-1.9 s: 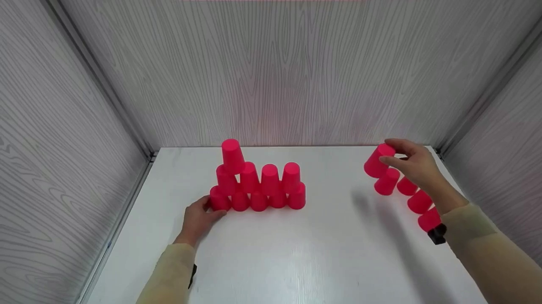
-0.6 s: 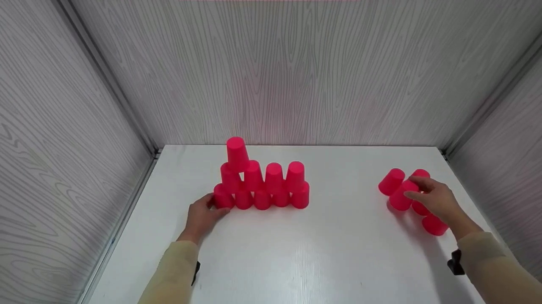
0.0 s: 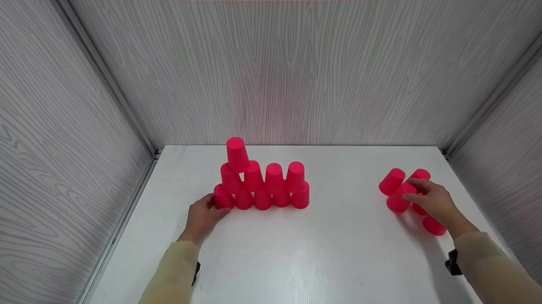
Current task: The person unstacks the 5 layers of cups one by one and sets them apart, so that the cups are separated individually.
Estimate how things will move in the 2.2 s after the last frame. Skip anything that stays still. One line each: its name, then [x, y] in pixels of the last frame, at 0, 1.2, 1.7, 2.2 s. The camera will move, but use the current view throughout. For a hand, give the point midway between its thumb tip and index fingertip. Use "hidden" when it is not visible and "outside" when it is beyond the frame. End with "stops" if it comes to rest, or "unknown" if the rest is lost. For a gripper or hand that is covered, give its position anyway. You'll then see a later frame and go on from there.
right hand: [401, 183] [399, 182] [386, 155] [308, 136]

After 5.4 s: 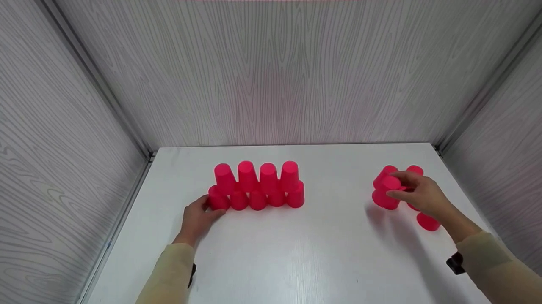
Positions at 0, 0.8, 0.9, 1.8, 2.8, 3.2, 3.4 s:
red plastic cup: [387, 193] [397, 209] [397, 212] [398, 213] [393, 217] stops
right hand: [385, 180] [397, 199] [398, 201] [399, 202] [401, 185] [352, 160] [325, 155]

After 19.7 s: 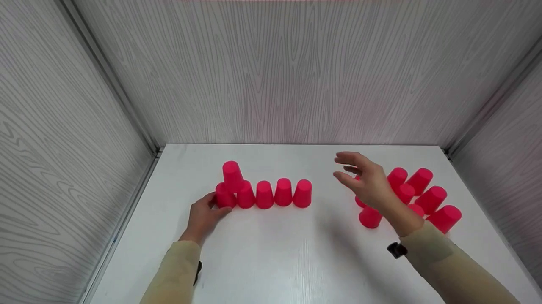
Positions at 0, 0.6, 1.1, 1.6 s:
right hand: [331, 162] [242, 158] [227, 164] [227, 164]

